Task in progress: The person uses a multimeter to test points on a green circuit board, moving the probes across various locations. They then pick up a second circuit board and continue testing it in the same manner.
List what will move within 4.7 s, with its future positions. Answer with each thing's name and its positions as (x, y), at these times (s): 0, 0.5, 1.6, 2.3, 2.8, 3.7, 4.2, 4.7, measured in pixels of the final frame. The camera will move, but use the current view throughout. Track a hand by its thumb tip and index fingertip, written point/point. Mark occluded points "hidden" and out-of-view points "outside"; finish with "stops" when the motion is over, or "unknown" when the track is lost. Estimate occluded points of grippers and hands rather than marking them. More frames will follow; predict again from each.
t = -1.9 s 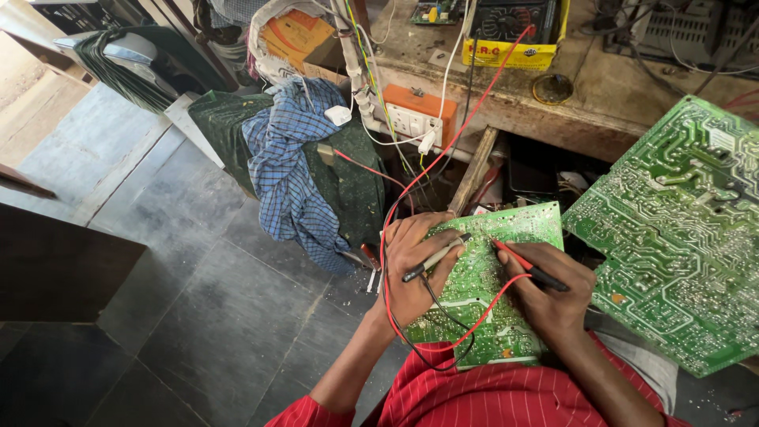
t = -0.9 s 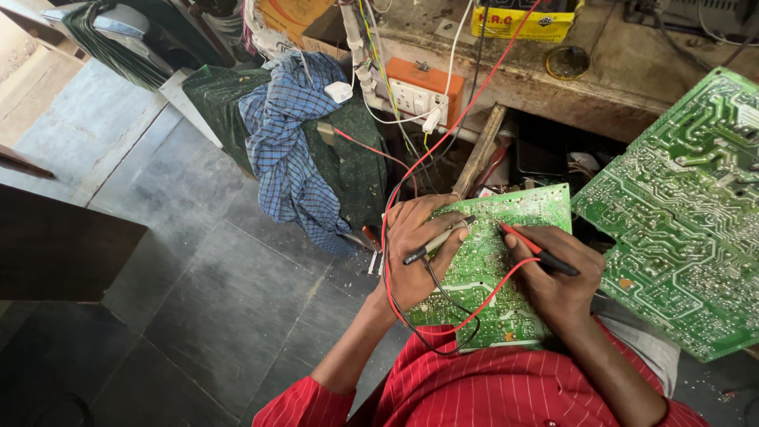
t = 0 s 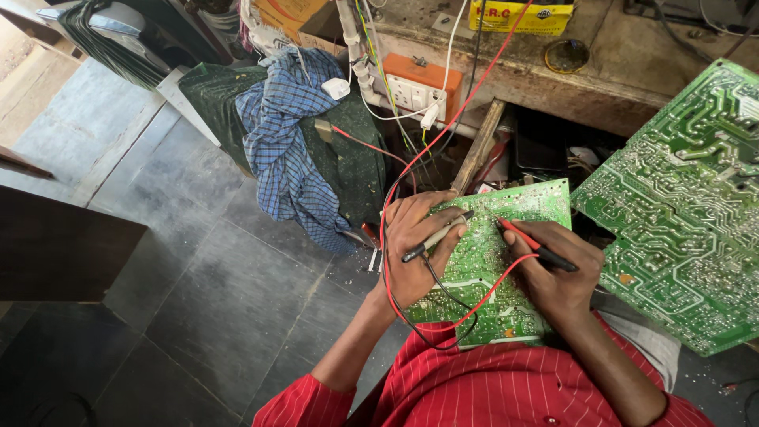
grey and black multimeter probe: (436, 237) (438, 238) (436, 237) (413, 235) (417, 233) stops
red and black multimeter probe: (537, 247) (537, 247) (535, 245) (539, 253) (531, 261) stops
left hand: (464, 229)/(459, 212) (465, 229)/(461, 212) (463, 230)/(460, 213) (441, 233)/(437, 214) (443, 225)/(440, 213) stops
right hand: (509, 234)/(516, 218) (509, 235)/(515, 218) (509, 235)/(515, 219) (509, 239)/(516, 228) (499, 248)/(503, 239) stops

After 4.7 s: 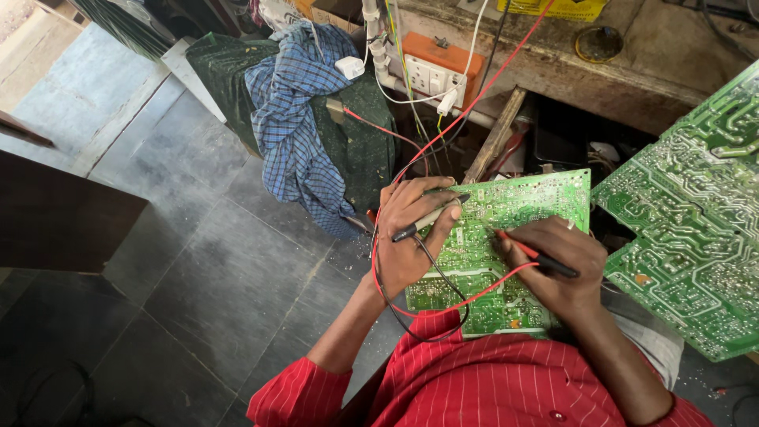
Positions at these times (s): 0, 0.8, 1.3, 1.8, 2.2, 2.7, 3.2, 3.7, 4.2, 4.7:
left hand: (458, 212)/(455, 198) (458, 211)/(455, 198) (458, 212)/(455, 197) (457, 211)/(455, 198) (457, 212)/(456, 199) (459, 213)/(456, 197) (461, 227)/(458, 212) stops

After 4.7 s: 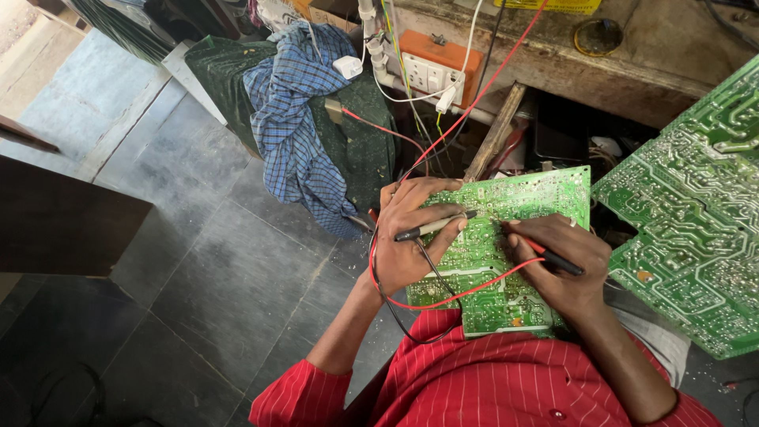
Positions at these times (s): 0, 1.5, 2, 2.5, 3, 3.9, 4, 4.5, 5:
grey and black multimeter probe: (434, 227) (434, 221) (433, 224) (434, 223) (431, 217) (434, 208) stops
left hand: (462, 225)/(461, 213) (462, 221)/(461, 209) (462, 222)/(461, 211) (463, 223)/(462, 211) (463, 216)/(460, 209) stops

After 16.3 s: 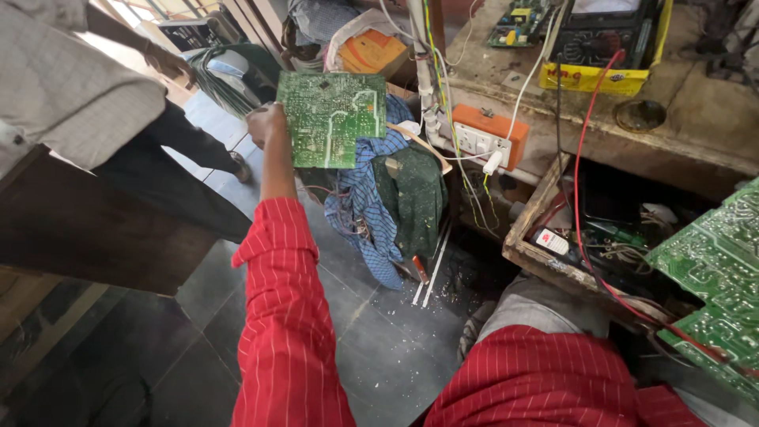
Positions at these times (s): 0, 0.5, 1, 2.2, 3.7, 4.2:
smaller green circuit board: (332, 119) (383, 108) (443, 103) stops
left hand: (278, 75)/(264, 94) (326, 83)/(282, 84) (305, 70)/(283, 55) outside outside outside

